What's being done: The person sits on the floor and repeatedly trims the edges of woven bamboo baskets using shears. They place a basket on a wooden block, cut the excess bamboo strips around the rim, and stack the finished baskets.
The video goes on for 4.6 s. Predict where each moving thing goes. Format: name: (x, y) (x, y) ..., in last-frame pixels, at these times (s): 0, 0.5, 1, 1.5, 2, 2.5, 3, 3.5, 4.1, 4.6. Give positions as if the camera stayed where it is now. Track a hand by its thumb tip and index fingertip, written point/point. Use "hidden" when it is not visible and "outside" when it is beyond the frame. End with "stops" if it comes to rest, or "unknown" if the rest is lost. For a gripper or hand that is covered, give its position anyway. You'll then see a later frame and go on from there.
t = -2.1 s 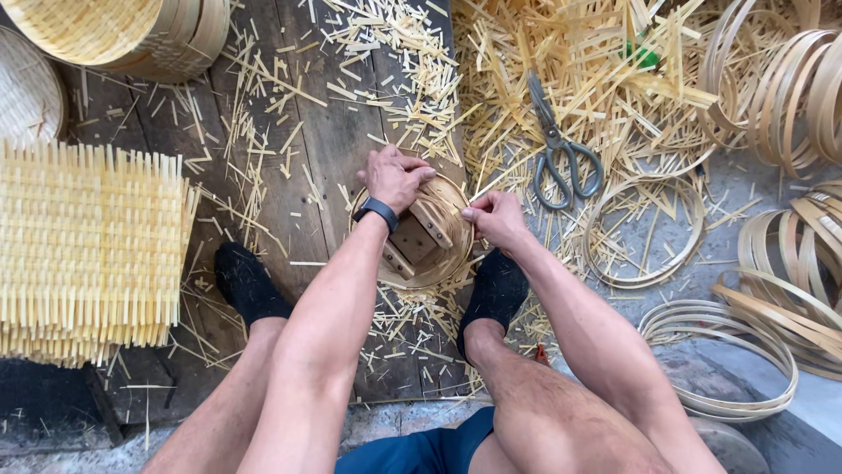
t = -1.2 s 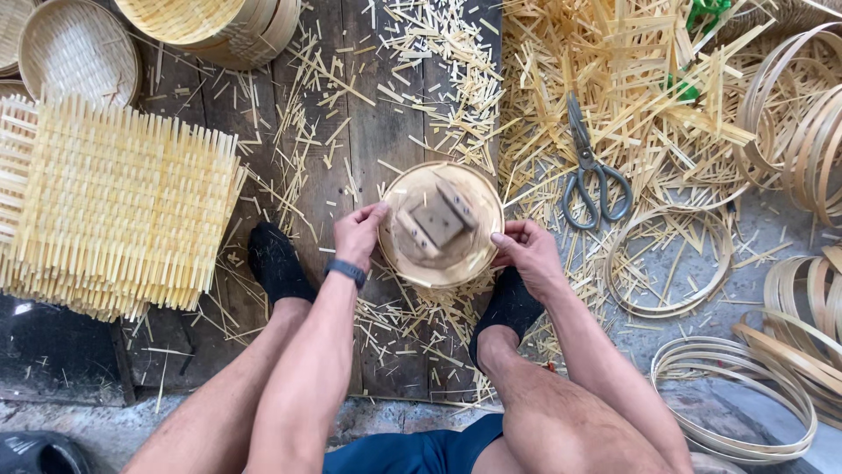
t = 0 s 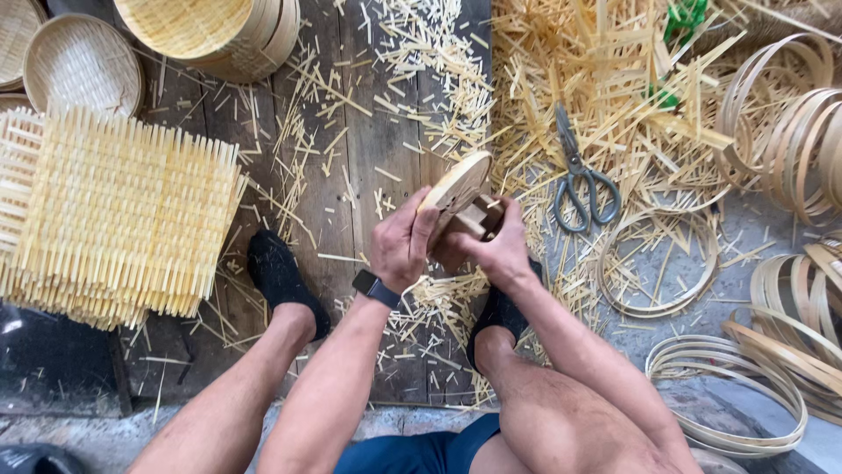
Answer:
round wooden block with legs: (466, 207) (575, 193) (565, 208) (562, 206) (545, 187) (422, 206) (422, 208) hidden hidden hidden
round woven bamboo basket: (450, 188) (402, 202) (433, 165) outside outside stops
woven bamboo mat for a basket: (129, 211) (129, 211) (129, 211) (129, 211) (129, 211) (129, 211) (65, 185) (419, 206) (420, 191) (422, 203)
left hand: (432, 211)/(426, 184) (357, 169)/(344, 165) (392, 222)/(407, 209) (195, 49)/(209, 37) (352, 129)/(327, 97) (329, 196)/(314, 173) (144, 226)/(108, 190) (432, 302)/(430, 263) (366, 214)/(358, 201) (335, 189)/(284, 163)
right hand: (451, 240)/(493, 198) (563, 213)/(622, 188) (537, 223)/(598, 178) (538, 226)/(597, 176) (540, 203)/(583, 158) (469, 212)/(460, 213) (502, 222)/(492, 223) (479, 221)/(484, 209) (527, 212)/(537, 207) (625, 288)/(627, 287)

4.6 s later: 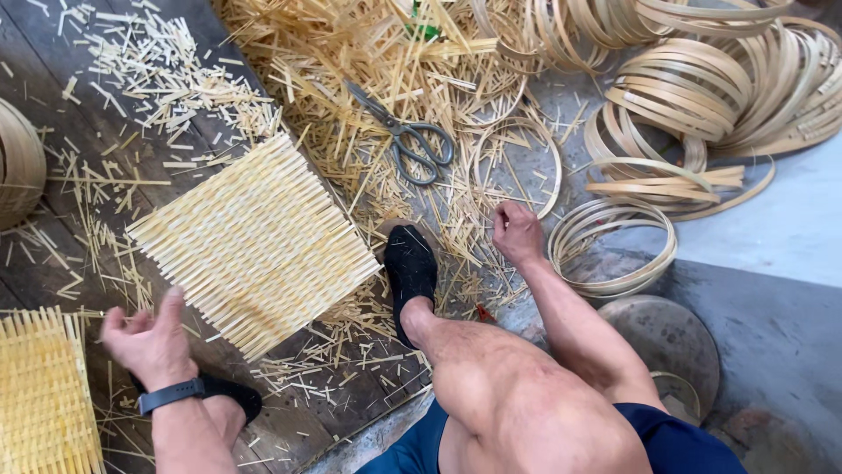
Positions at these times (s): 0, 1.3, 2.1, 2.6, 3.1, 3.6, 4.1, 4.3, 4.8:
woven bamboo mat for a basket: (257, 245) (257, 245) (257, 245) (257, 245) (257, 245) (286, 245) (292, 266) (286, 265) (297, 271)
thin bamboo hoop: (517, 171) (264, 274) (281, 265) (282, 262) (276, 270) (286, 257) (291, 268) (284, 267) (281, 269)
left hand: (180, 295)/(114, 303) (180, 307)/(175, 304) (238, 298)/(221, 296) (237, 298)/(227, 299) (228, 273)/(206, 266) (235, 219)/(236, 214) (234, 212)/(241, 217) (234, 205)/(244, 212) (287, 309)/(281, 294)
right hand: (498, 215)/(500, 213) (318, 227)/(319, 215) (327, 224)/(326, 212) (331, 217)/(333, 208) (300, 246)/(293, 214) (303, 335)/(261, 300) (257, 202)/(264, 205) (252, 184)/(253, 192) (442, 171)/(443, 163)

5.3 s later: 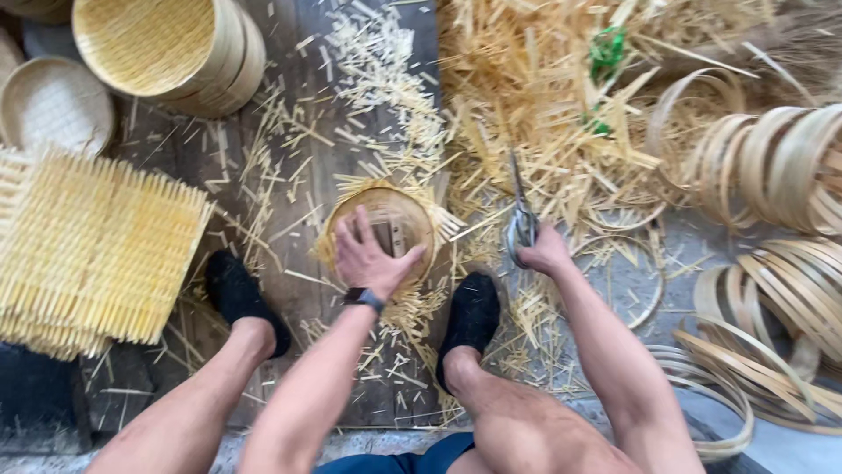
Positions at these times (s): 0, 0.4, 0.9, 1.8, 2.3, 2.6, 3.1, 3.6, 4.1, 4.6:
round wooden block with legs: (387, 234) (389, 237) (394, 236) (403, 250) (405, 243) (412, 246) (412, 252) (397, 251) (395, 250) (384, 245)
woven bamboo mat for a basket: (384, 237) (385, 240) (387, 242) (391, 251) (392, 244) (400, 247) (400, 250) (391, 251) (389, 250) (380, 246)
thin bamboo hoop: (382, 237) (386, 242) (387, 242) (392, 249) (392, 246) (400, 248) (400, 252) (392, 251) (390, 250) (380, 248)
large metal shears: (522, 217) (521, 253) (472, 227) (461, 219) (469, 216) (483, 204) (470, 225) (478, 217) (472, 213) (464, 214)
left hand: (417, 250)/(358, 207) (407, 261)/(399, 224) (415, 248)/(363, 207) (408, 279)/(403, 213) (411, 274)/(387, 208) (413, 281)/(404, 214) (402, 287)/(401, 216) (422, 275)/(418, 225) (409, 289)/(426, 245) (414, 265)/(355, 219)
right hand: (517, 253)/(535, 234) (500, 268)/(523, 271) (490, 244)/(505, 230) (481, 228)/(498, 218) (487, 220)/(506, 219) (489, 229)/(516, 205) (496, 231)/(509, 228) (494, 226)/(506, 212) (488, 220)/(505, 206) (476, 228)/(498, 209)

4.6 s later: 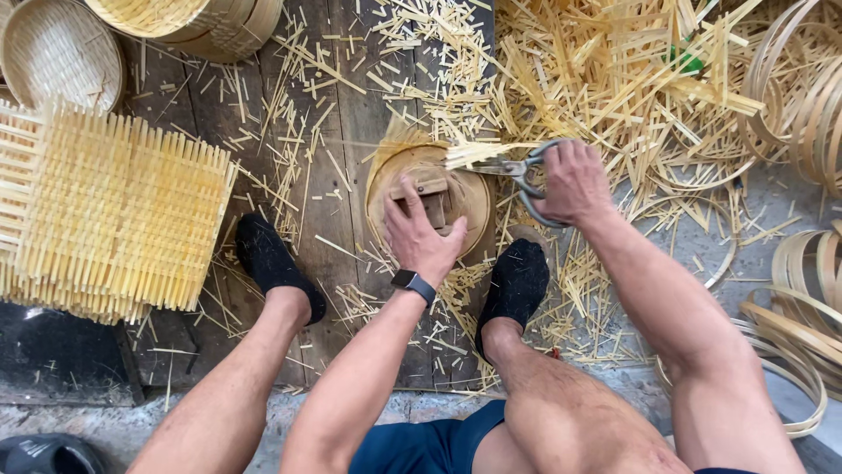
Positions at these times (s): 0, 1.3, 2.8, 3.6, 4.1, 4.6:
round wooden block with legs: (430, 201) (441, 217) (437, 238) (437, 238) (437, 236) (442, 206)
woven bamboo mat for a basket: (428, 204) (432, 216) (437, 269) (441, 283) (440, 281) (445, 256)
thin bamboo hoop: (428, 205) (432, 216) (433, 226) (439, 236) (437, 236) (441, 207)
large metal shears: (518, 169) (502, 168) (597, 131) stops
left hand: (462, 224)/(400, 173) (427, 241)/(465, 203) (448, 187)/(453, 155) (444, 167)/(441, 177) (393, 209)/(383, 207) (410, 247)/(418, 246)
right hand: (530, 184)/(557, 163) (516, 189)/(541, 161) (585, 182)/(621, 143) (490, 226)/(496, 229) (492, 231)/(498, 235) (491, 237)/(488, 241)

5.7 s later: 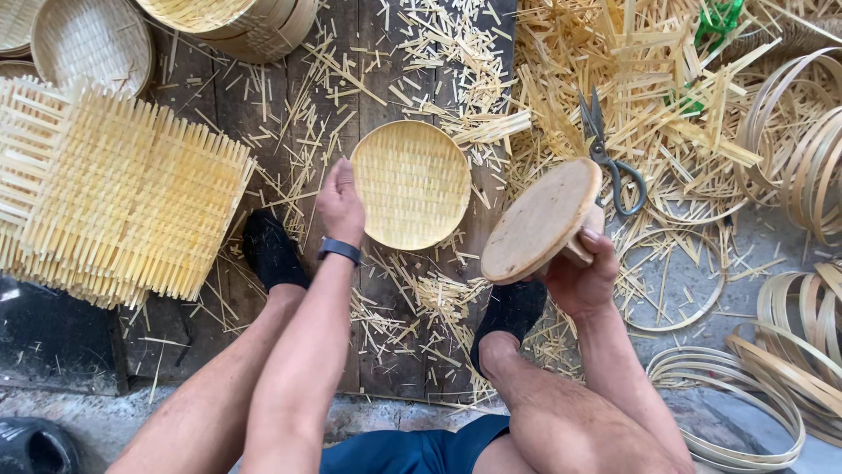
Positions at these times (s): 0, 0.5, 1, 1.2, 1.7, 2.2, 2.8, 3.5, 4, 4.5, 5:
round wooden block with legs: (545, 221) (544, 225) (534, 223) (536, 221) (495, 214) (441, 200) (447, 205) (447, 205) hidden hidden hidden
woven bamboo mat for a basket: (409, 184) (410, 134) outside outside outside stops
thin bamboo hoop: (409, 184) (403, 129) outside outside outside stops
woven bamboo mat with long loose ends: hidden hidden hidden hidden (7, 189) (7, 189) (7, 189) (33, 196) (366, 179) (435, 209) (439, 189)
square woven bamboo mat: (142, 195) (142, 195) (142, 195) (142, 195) (142, 195) (142, 195) (88, 145) (28, 216) (120, 228) stops
left hand: (351, 164)/(347, 164) (413, 211)/(420, 193) outside (216, 9)/(227, 3) (322, 76)/(300, 35) (371, 189)/(359, 171) (176, 197)/(146, 161) outside (418, 275)/(416, 268) (376, 214)/(370, 209) (374, 201)/(369, 195)
right hand: (589, 234)/(549, 205) (584, 236)/(550, 208) (576, 230)/(547, 209) (577, 229)/(548, 208) (542, 219)/(509, 197) (488, 207)/(472, 206) (528, 213)/(509, 212) (532, 230)/(519, 231) (540, 218)/(511, 211) (494, 224)/(503, 212) (503, 210)/(519, 199)

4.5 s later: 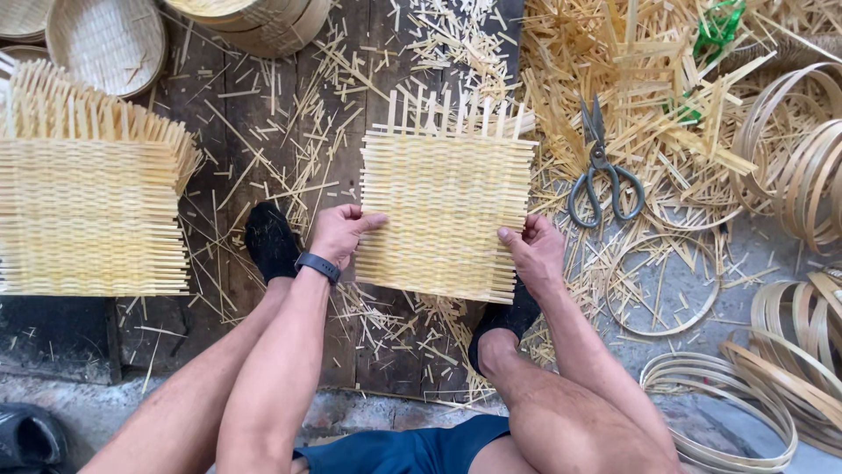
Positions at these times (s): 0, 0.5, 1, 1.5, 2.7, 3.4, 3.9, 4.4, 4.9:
woven bamboo mat with long loose ends: (445, 211) (450, 191) (460, 185) (460, 185) (460, 185) (460, 185) (460, 185) (460, 185) (505, 145)
thin bamboo hoop: (663, 284) (663, 284) (701, 282) (614, 214) (458, 179) (453, 191) (470, 185) (480, 177) (505, 179)
left hand: (385, 215)/(380, 210) (384, 202)/(379, 196) (360, 168)/(332, 149) (476, 146)/(510, 153) (346, 155)/(363, 156) (394, 188)/(387, 178) (411, 175)/(403, 167) (423, 164)/(415, 157) (500, 127)/(506, 97)
right hand: (503, 228)/(512, 217) (512, 215)/(528, 204) (639, 303)/(642, 305) (826, 178)/(758, 180) (570, 208)/(539, 204) (519, 193)/(524, 182) (539, 182)/(546, 180) (548, 181)/(557, 175) (441, 245)/(461, 179)

